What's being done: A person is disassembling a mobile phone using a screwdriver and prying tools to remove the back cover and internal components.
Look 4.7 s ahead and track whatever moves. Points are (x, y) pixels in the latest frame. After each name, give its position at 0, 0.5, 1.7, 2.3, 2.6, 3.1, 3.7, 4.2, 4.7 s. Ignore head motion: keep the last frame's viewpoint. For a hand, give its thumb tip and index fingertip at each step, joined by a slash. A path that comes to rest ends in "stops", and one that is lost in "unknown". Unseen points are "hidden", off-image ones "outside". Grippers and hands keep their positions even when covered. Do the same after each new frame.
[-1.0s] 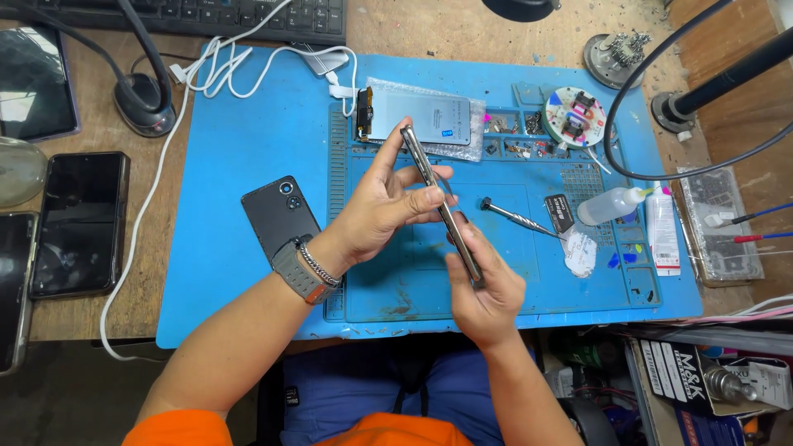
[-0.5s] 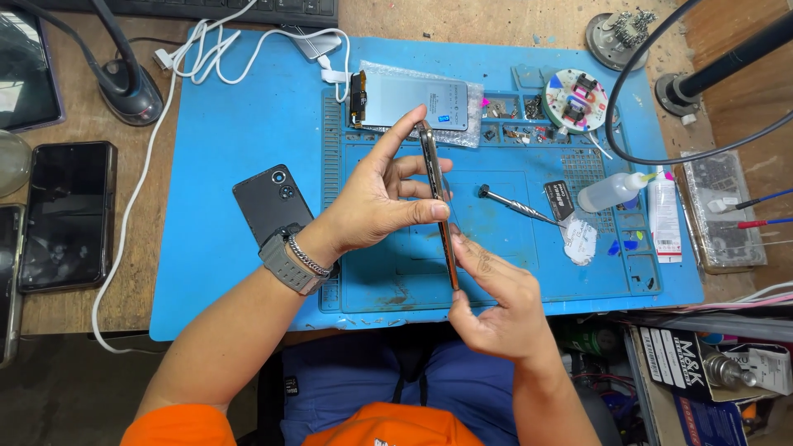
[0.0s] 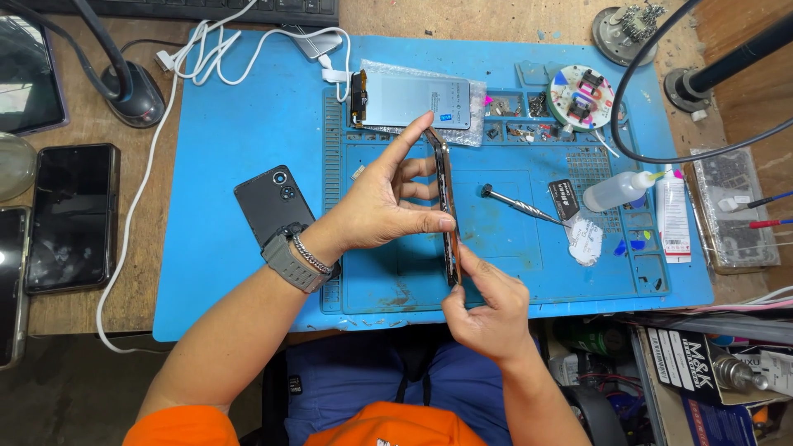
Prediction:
phone body with yellow-edged battery: (444, 208) (428, 206) (337, 159) (221, 123) (303, 141) (445, 245) (452, 260) (452, 263) (448, 269)
phone inner frame with black patch: (451, 208) (462, 200) (454, 192) (276, 233) (280, 233) (280, 233) (280, 233) (280, 233) (290, 239)
silver precision screwdriver: (520, 206) (520, 206) (520, 206) (520, 206) (520, 206) (529, 178) (539, 186) stops
left hand: (454, 236)/(430, 115) (438, 216)/(422, 121) (323, 96)/(321, 81) (143, 53)/(136, 67) (278, 82)/(260, 65) (406, 241)/(438, 184) (397, 203)/(403, 213) (346, 142)/(314, 166) (228, 183)/(232, 182)
right hand: (462, 282)/(453, 241) (472, 269)/(470, 228) (504, 242)/(501, 211) (342, 243)/(341, 216) (459, 223)/(460, 197) (530, 186)/(538, 171) (472, 294)/(470, 228) (473, 298)/(468, 235) (468, 301)/(465, 242)

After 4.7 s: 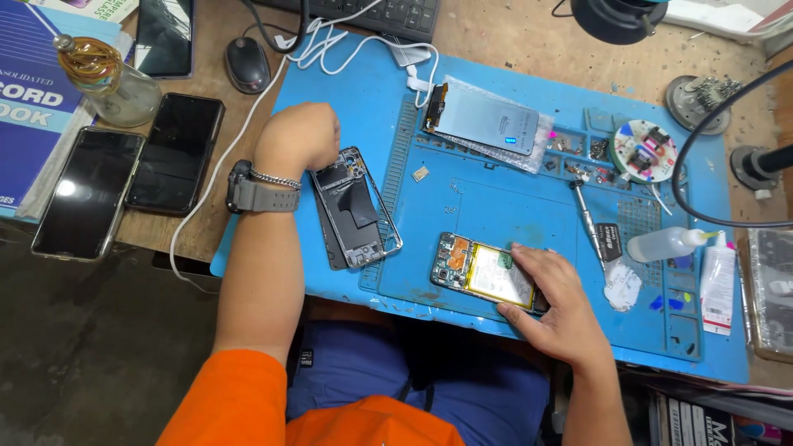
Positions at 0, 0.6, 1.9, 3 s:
phone inner frame with black patch: (356, 208) (354, 219) (349, 156) (356, 138)
black phone back cover: (337, 223) (358, 228) (351, 159) (358, 158)
left hand: (311, 151)/(317, 149) (339, 165)/(335, 152) (389, 120)/(363, 86) (363, 149)/(371, 107)

